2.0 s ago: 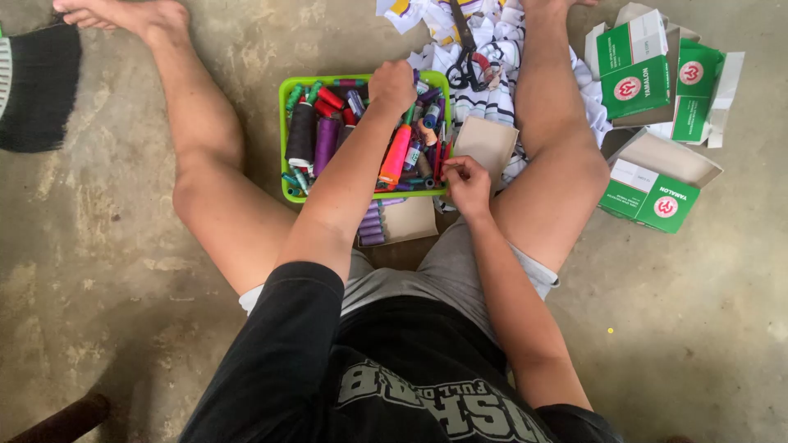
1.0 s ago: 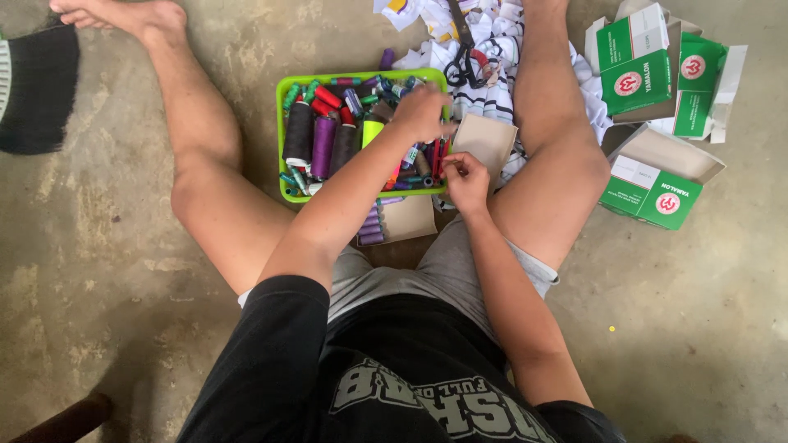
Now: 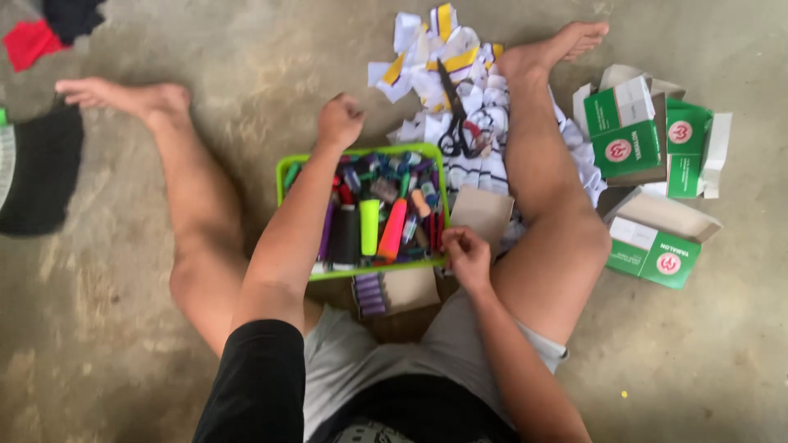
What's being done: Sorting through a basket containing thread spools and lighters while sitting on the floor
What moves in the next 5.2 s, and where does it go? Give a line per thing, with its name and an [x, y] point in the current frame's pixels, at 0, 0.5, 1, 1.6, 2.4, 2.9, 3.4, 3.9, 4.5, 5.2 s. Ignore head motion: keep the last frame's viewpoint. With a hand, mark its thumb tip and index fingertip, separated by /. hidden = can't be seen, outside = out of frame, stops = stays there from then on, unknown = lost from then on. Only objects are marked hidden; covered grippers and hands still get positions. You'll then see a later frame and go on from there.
small dark purple thread spool: [361, 134] [351, 111] [436, 65] hidden hidden hidden hidden hidden hidden hidden
left hand: [364, 111]/[358, 106] [353, 130]/[335, 113] [430, 126]/[428, 108] [435, 154]/[443, 141] [419, 157]/[434, 154] [454, 169]/[462, 148] [68, 53]/[82, 50] [46, 58]/[63, 58] [67, 51]/[83, 72] unknown
right hand: [450, 239]/[443, 238] [443, 227]/[442, 230] [449, 214]/[448, 216] [451, 215]/[447, 216] [452, 214]/[447, 215] [455, 216]/[449, 216] [446, 227]/[444, 229] [432, 233]/[433, 232] [426, 237]/[424, 235] [436, 227]/[434, 225]

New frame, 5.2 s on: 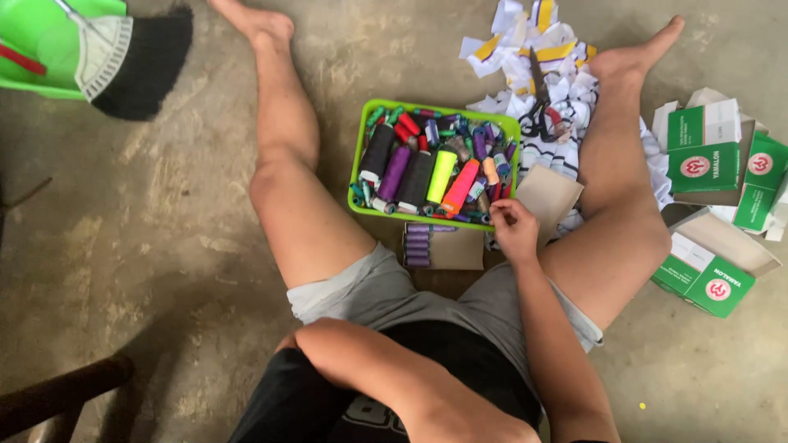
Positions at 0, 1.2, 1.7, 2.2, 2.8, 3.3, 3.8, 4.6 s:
large black thread spool: [377, 153] [377, 153] [377, 153] [376, 154] [438, 150] [459, 175] [468, 168] [468, 168]
large purple thread spool: [394, 174] [394, 174] [394, 174] [394, 174] [394, 174] [394, 174] [409, 151] [405, 156]
right hand: [492, 209]/[491, 206] [381, 205]/[375, 182] [386, 198]/[390, 179] [376, 193]/[359, 159] [422, 165]/[437, 131] [436, 190]/[443, 152] [387, 197]/[386, 178] [418, 187]/[422, 156]

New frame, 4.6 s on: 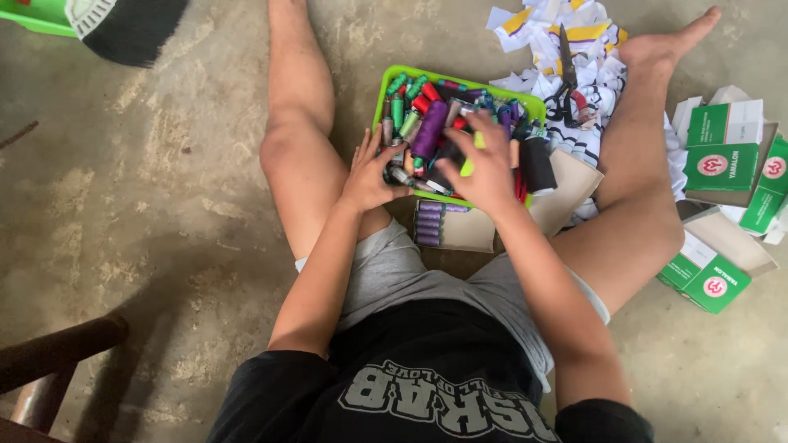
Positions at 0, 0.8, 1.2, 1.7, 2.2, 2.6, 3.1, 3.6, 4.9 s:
large black thread spool: [537, 165] [552, 147] [521, 140] [527, 151] [523, 151] [517, 149] [515, 148] [520, 150] [500, 125]
left hand: [412, 194]/[407, 146] [388, 141]/[386, 152] [393, 145]/[390, 154] [399, 154]/[395, 151] [403, 171]/[398, 155] [405, 154]/[427, 179] [477, 377]/[474, 359] [402, 133]/[399, 114] [399, 137]/[395, 114]
right hand: [442, 162]/[450, 129] [540, 153]/[568, 132] [509, 144]/[533, 122] [512, 161]/[541, 137] [513, 175]/[541, 151] [510, 177]/[536, 155] [509, 176]/[531, 154] [510, 166]/[541, 147] [500, 133]/[512, 124]

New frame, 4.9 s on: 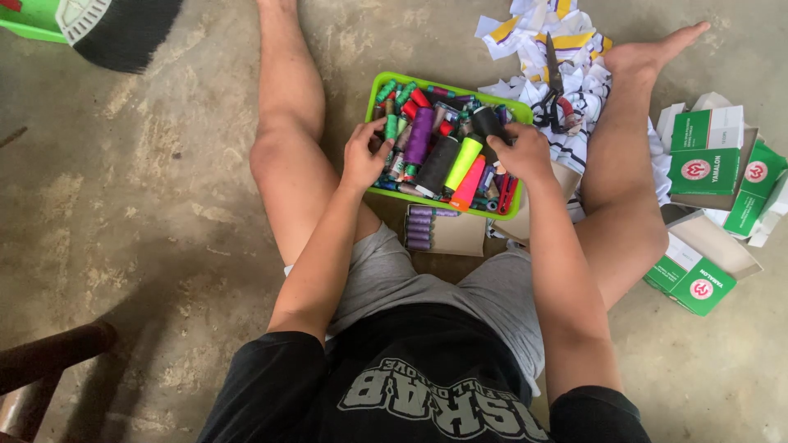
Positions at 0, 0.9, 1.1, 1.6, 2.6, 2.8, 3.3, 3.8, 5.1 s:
lime green plastic basket: [447, 145] [449, 141] [452, 128] stops
medium black thread spool: hidden hidden hidden hidden hidden hidden hidden [439, 94] [471, 103]
small brown thread spool: hidden hidden hidden hidden [401, 88] [400, 100] [395, 104] stops
left hand: [391, 142]/[386, 119] [383, 120]/[385, 102] [383, 116]/[383, 93] [386, 105]/[382, 104] [395, 121]/[392, 112] [395, 112]/[388, 101] [391, 113]/[385, 110] [393, 110]/[385, 111] [452, 93]/[446, 100]
right hand: [490, 138]/[502, 129] [446, 108]/[444, 91] [423, 92]/[419, 76] [398, 94]/[399, 85] [410, 78]/[409, 76] [405, 94]/[403, 90] [428, 74]/[421, 68] [455, 88]/[428, 85] [480, 99]/[466, 85]

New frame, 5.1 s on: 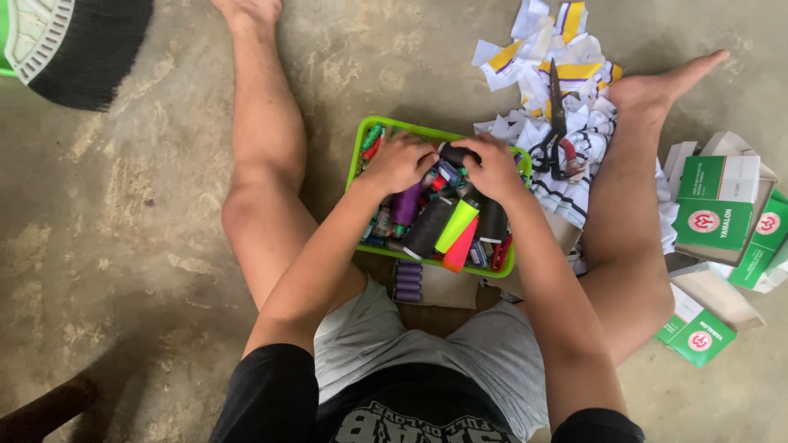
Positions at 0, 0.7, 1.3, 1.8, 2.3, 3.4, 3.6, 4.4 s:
lime green plastic basket: [437, 197] [437, 197] [437, 197] [437, 197] [437, 197] [433, 213] [435, 225] [435, 225]
wide black thread spool: [428, 226] [428, 226] [428, 226] [428, 226] [428, 226] [427, 227] [431, 217] [426, 195]
large purple thread spool: [406, 203] [406, 203] [406, 203] [406, 203] [406, 203] [395, 207] [393, 197] [400, 181]
neon yellow thread cone: [456, 226] [456, 226] [456, 226] [456, 226] [456, 226] [456, 226] [452, 229] [445, 193]
neon orange-pink thread cone: [461, 247] [461, 247] [461, 247] [461, 247] [461, 247] [461, 247] [461, 247] [464, 189]
left hand: [435, 157]/[430, 159] [401, 152]/[406, 155] [400, 154]/[403, 155] [379, 153]/[384, 146] [340, 158]/[345, 153] [431, 267]/[425, 225] [436, 257]/[432, 223] [428, 236]/[428, 208]
right hand: [467, 155]/[452, 141] [449, 165]/[450, 143] [445, 168]/[444, 145] [449, 153]/[449, 136] [503, 164]/[501, 154] [492, 263]/[493, 260] [477, 273]/[483, 274] [447, 228]/[458, 229]

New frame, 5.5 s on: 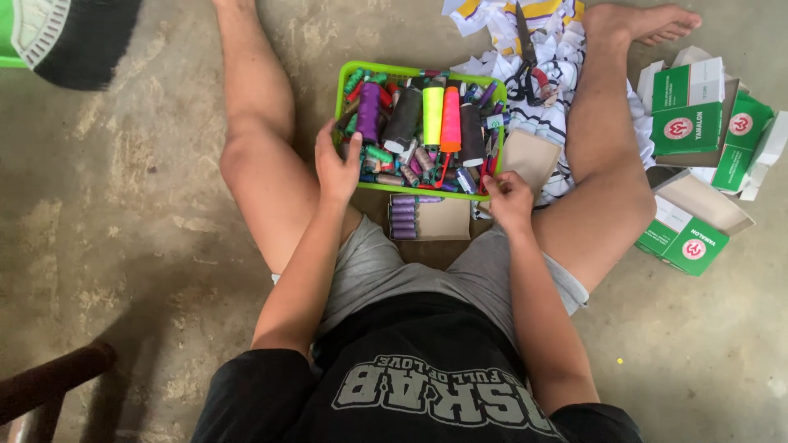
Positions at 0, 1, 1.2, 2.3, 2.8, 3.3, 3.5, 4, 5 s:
large black thread spool: [472, 134] [472, 134] [472, 134] [472, 134] [472, 134] [472, 134] [472, 134] [471, 113] [461, 115]
neon orange-pink thread cone: [451, 119] [451, 119] [451, 119] [451, 119] [451, 119] [451, 119] [451, 119] [451, 119] [432, 128]
left hand: [358, 136]/[333, 121] [362, 138]/[334, 117] [356, 135]/[332, 117] [362, 133]/[348, 122] [356, 128]/[347, 121] [355, 127]/[349, 122] [376, 126]/[364, 112] [479, 167]/[491, 150] [469, 156]/[477, 115]
right hand: [485, 179]/[491, 183] [495, 176]/[486, 188] [495, 174]/[485, 182] [501, 169]/[495, 175] [498, 176]/[495, 175] [494, 180]/[495, 176] [491, 184]/[496, 177] [478, 184]/[488, 165] [470, 185]/[479, 173]

